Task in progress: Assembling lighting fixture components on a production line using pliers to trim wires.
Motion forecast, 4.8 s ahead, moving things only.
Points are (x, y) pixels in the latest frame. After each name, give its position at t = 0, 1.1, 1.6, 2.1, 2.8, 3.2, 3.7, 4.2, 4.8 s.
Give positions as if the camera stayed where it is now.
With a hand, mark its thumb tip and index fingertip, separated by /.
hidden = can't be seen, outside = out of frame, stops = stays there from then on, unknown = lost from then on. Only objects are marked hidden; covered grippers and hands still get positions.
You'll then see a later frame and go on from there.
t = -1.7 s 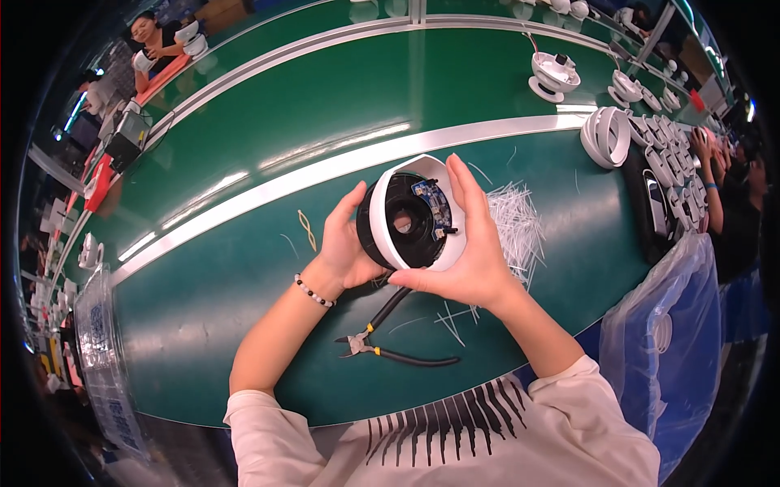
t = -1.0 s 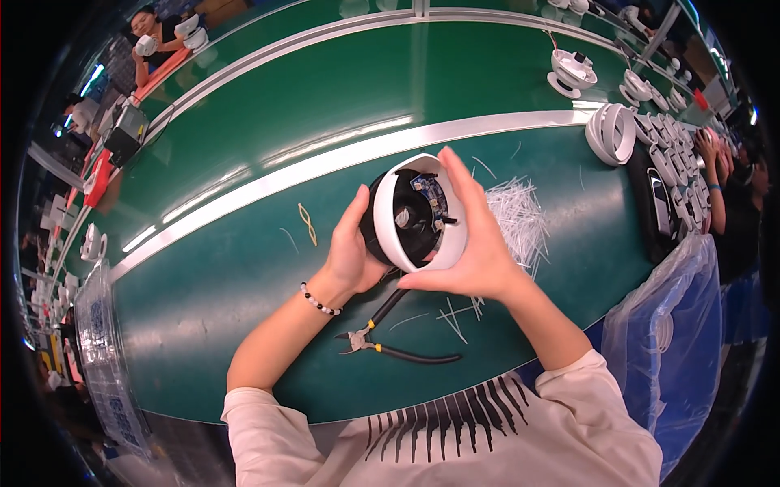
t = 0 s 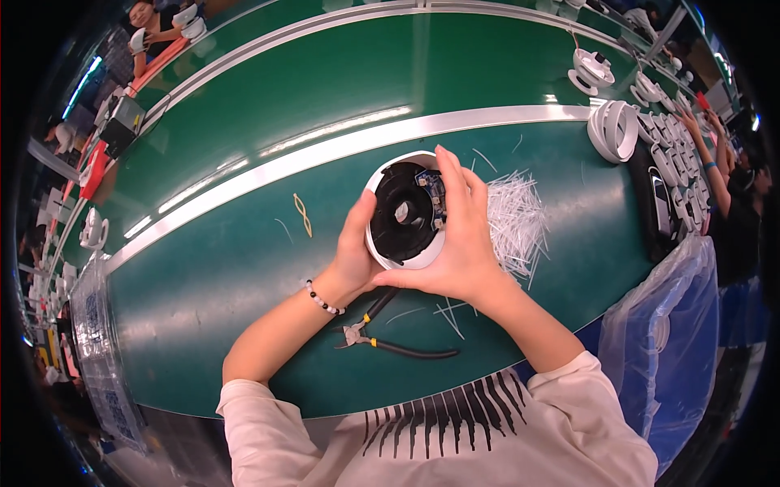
white plastic ring cover: (408, 211) (454, 108) (455, 60) (501, 68) stops
black dome with circuit board: (406, 212) hidden hidden (498, 68) stops
left hand: (362, 184)/(420, 175) (317, 132)/(353, 129) (284, 133)/(314, 131) (299, 140)/(311, 142) (310, 179)/(311, 169) (340, 204)/(340, 197) (405, 222)/(420, 216) (448, 181)/(451, 175) (464, 209)/(456, 207)
right hand: (385, 275)/(445, 151) (488, 131)/(475, 107) (476, 76)/(468, 56) (485, 128)/(480, 87) (488, 198)/(484, 166) (506, 172)/(506, 165) (470, 191)/(471, 186) (471, 195)/(473, 188) (486, 185)/(482, 174)

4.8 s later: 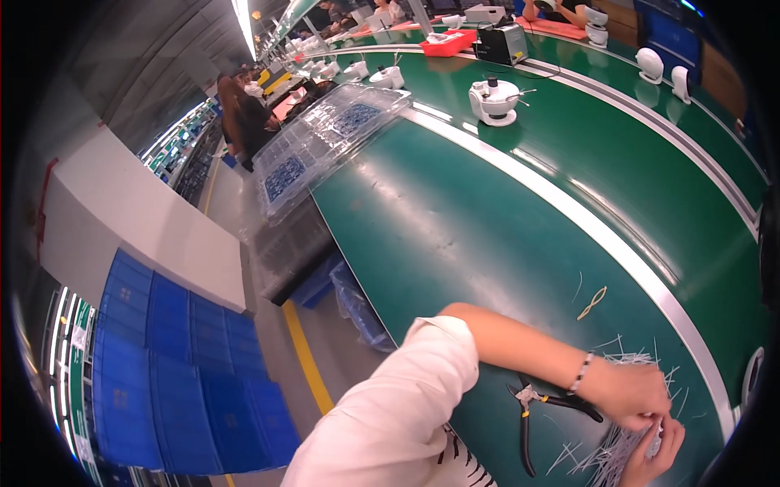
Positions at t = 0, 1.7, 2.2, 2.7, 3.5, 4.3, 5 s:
black and yellow cutting pliers: (533, 403) (533, 403) (533, 403) (533, 403) (533, 403) (613, 384) (674, 201)
right hand: (661, 422)/(669, 413) (510, 408)/(492, 407) (264, 411)/(248, 410) (331, 464)/(346, 471) (442, 474)/(437, 459) (618, 423)/(628, 381) (682, 225)/(688, 221)

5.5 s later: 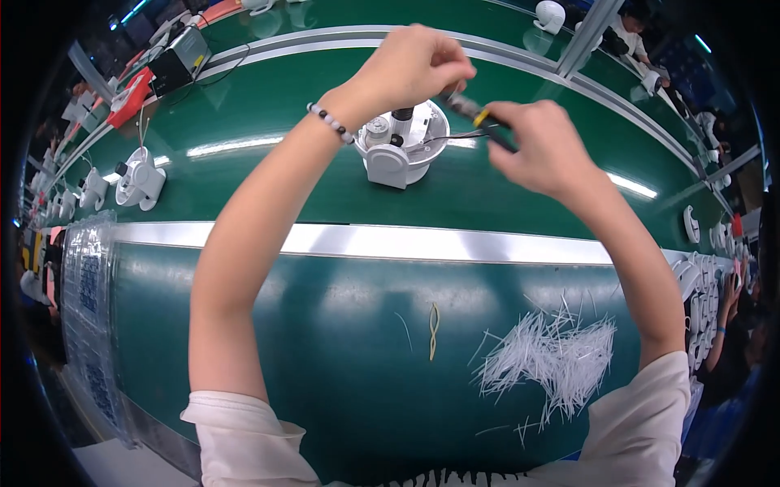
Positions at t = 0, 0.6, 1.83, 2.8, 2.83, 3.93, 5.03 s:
black and yellow cutting pliers: (479, 116) (651, 172) (487, 212) (547, 318) (546, 333) (672, 306) (673, 308)
white fixture housing with wires: (140, 179) (140, 179) (387, 200) (433, 225) (427, 217) (588, 225) (588, 225)
left hand: (464, 73)/(459, 75) (262, 69)/(249, 34) (338, 231)/(324, 156) (389, 245)/(359, 182) (385, 239)/(355, 178) (614, 285)/(624, 263) (603, 326)/(602, 297)
right hand: (504, 143)/(504, 126) (668, 179)/(635, 158) (510, 267)/(519, 203) (547, 340)/(560, 299) (544, 358)/(557, 318) (657, 318)/(676, 305) (659, 320)/(677, 305)

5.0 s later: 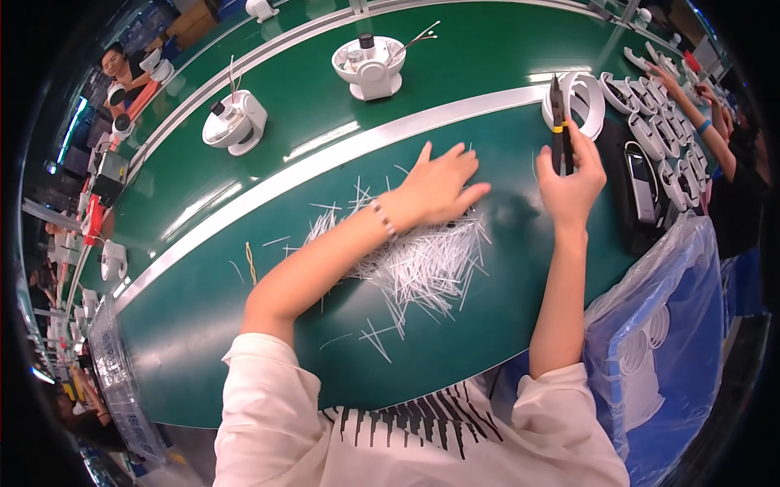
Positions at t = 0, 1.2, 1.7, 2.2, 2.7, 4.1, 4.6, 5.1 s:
black and yellow cutting pliers: (559, 123) (500, 152) (470, 162) (476, 159) (473, 158) (468, 174) (465, 175) (460, 187)
white fixture housing with wires: (113, 259) (113, 259) (113, 259) (113, 259) (113, 259) (113, 259) (160, 201) (181, 178)
yellow rubber band: (250, 262) (208, 250) (173, 309) stops
left hand: (480, 191)/(472, 164) (200, 267)/(195, 269) (249, 288)/(233, 262) (260, 264)/(247, 264) (257, 270)/(245, 278) (246, 269)/(241, 269) (144, 216)/(153, 216) (173, 207)/(179, 192)
right hand: (549, 148)/(565, 117) (503, 177)/(498, 134) (482, 183)/(469, 144) (492, 180)/(480, 144) (491, 176)/(476, 142) (476, 193)/(464, 151) (477, 196)/(468, 152) (472, 205)/(461, 162)

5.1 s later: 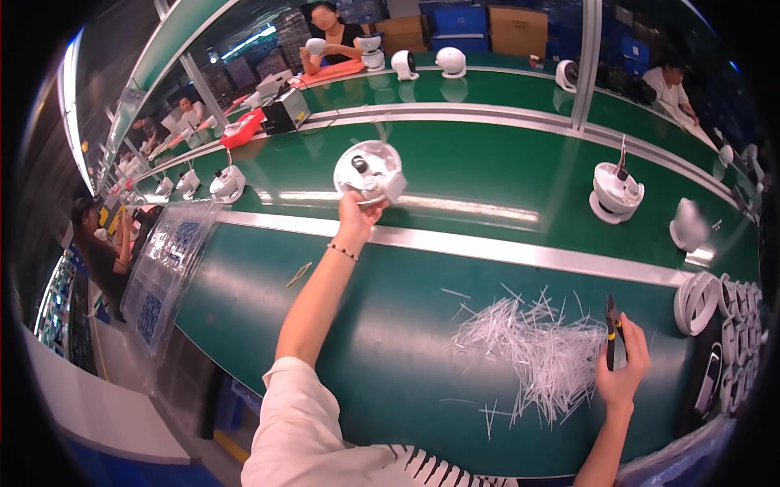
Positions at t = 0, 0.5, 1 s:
white fixture housing with wires: (368, 173) (565, 296) (571, 302)
left hand: (365, 195)/(374, 186) (517, 316)/(521, 275) (526, 322)/(530, 278)

